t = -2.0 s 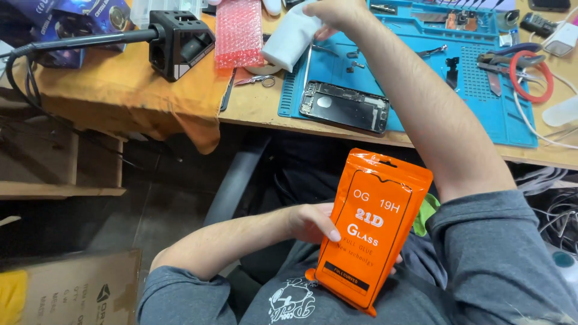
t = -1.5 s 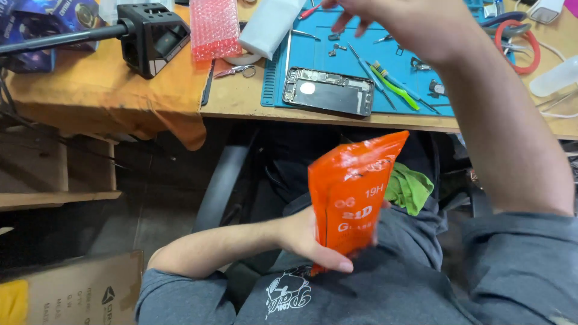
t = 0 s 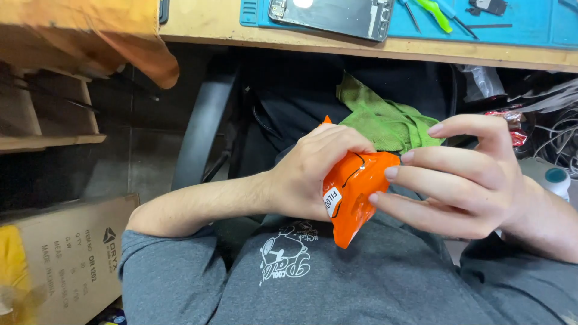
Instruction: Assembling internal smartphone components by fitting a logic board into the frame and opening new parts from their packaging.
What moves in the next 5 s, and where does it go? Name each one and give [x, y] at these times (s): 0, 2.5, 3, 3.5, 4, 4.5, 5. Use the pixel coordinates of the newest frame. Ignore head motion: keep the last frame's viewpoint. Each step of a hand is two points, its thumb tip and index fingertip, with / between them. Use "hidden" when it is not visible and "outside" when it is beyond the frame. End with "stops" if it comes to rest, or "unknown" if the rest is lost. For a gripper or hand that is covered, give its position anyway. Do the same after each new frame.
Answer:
orange screen protector pouch: [354, 190] [328, 222] [327, 224] [346, 230] [297, 143] [333, 89] [367, 87]
left hand: [377, 211]/[369, 158] [329, 234]/[369, 204] [333, 228]/[367, 208] [333, 239]/[363, 197] [297, 159]/[335, 85] [274, 70]/[295, 61] [316, 82]/[325, 76]

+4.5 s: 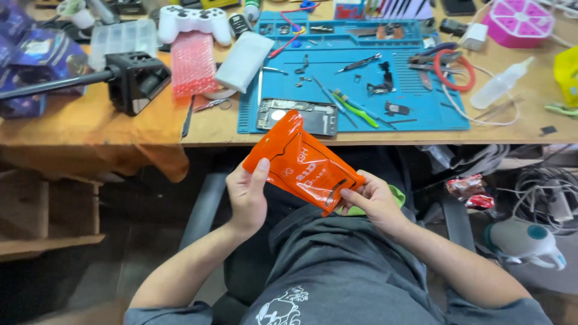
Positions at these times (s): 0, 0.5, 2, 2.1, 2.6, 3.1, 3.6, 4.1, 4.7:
orange screen protector pouch: [303, 167] [323, 164] [490, 63] stops
white foam sleeve: [244, 61] [244, 61] [256, 52] [255, 54] [249, 53] [266, 59] [269, 55] [253, 33] [287, 22]
left hand: [264, 160]/[278, 153] [294, 165]/[300, 161] [258, 64]/[233, 38] [254, 64]/[234, 31] [250, 66]/[233, 45] [251, 63]/[226, 37] [260, 53]/[235, 16] [255, 54]/[242, 34] [291, 57]/[277, 4]
right hand: [340, 192]/[340, 187] [359, 181]/[365, 179] [430, 158]/[433, 147] [412, 166]/[411, 155] [399, 152]/[400, 147] [206, 82]/[217, 58] [201, 66]/[223, 43] [394, 146]/[394, 138] [345, 117]/[344, 113]

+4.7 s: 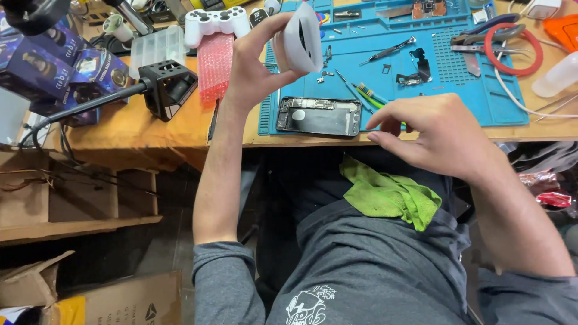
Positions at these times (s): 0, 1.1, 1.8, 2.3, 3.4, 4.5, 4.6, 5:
white foam sleeve: [301, 41] [264, 27] [263, 34] [271, 38] [268, 36] [333, 62] [334, 62] [329, 51]
small black phone component: [320, 80] [321, 77] [362, 61] [386, 90] stops
left hand: [313, 68]/[294, 16] [287, 42]/[254, 2] [284, 44]/[253, 8] [290, 44]/[263, 10] [287, 44]/[259, 9] [317, 68]/[323, 35] [323, 68]/[328, 34] [324, 72]/[310, 46]
right hand: [372, 135]/[372, 130] [322, 79]/[313, 77] [362, 65]/[351, 53] [381, 89]/[377, 81] [375, 24]/[379, 18] [313, 53]/[307, 24] [316, 48]/[310, 22] [315, 47]/[313, 9]

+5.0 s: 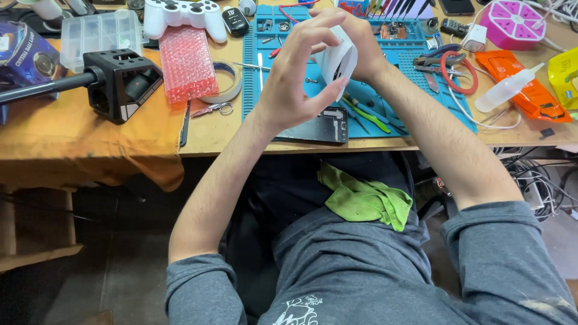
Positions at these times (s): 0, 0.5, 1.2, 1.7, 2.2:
white foam sleeve: [337, 56] [326, 45] [315, 50] [302, 38] [311, 54]
left hand: [346, 75]/[340, 46] [304, 44]/[312, 44] [297, 62]/[293, 67] [277, 47]/[276, 49] [278, 86]/[284, 88]
right hand: [310, 52]/[313, 13] [319, 48]/[319, 21] [335, 60]/[325, 28] [335, 22]/[334, 8] [337, 29]/[344, 14]

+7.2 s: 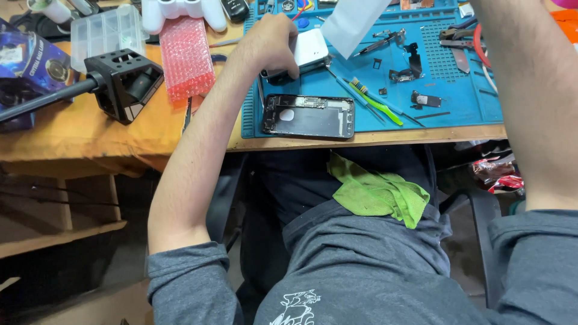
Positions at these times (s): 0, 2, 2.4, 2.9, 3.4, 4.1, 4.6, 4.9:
silver phone back housing: [305, 50] [262, 21] [258, 10] [268, 1] [286, 12] [297, 21] [356, 22] [398, 98]
left hand: [295, 78]/[290, 56] outside outside outside [283, 19]/outside [290, 14]/[290, 5] [331, 47]/outside [372, 113]/[386, 49]

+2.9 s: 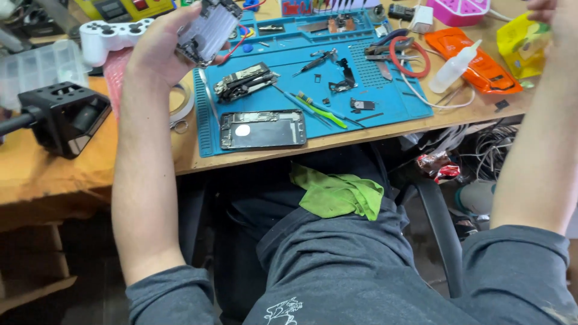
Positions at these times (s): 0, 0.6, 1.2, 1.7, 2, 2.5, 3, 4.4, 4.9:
silver phone back housing: [209, 32] [227, 42] [238, 49] [288, 46] [332, 106] [365, 186] [367, 198] [353, 216] [356, 207]
left hand: [201, 8]/[217, 12] [225, 48]/[221, 29] [230, 43]/[229, 36] [269, 68]/[254, 9] [312, 120]/[313, 66] [347, 178]/[363, 143] [351, 186]/[369, 154] [352, 174]/[347, 181] [351, 167]/[351, 173]

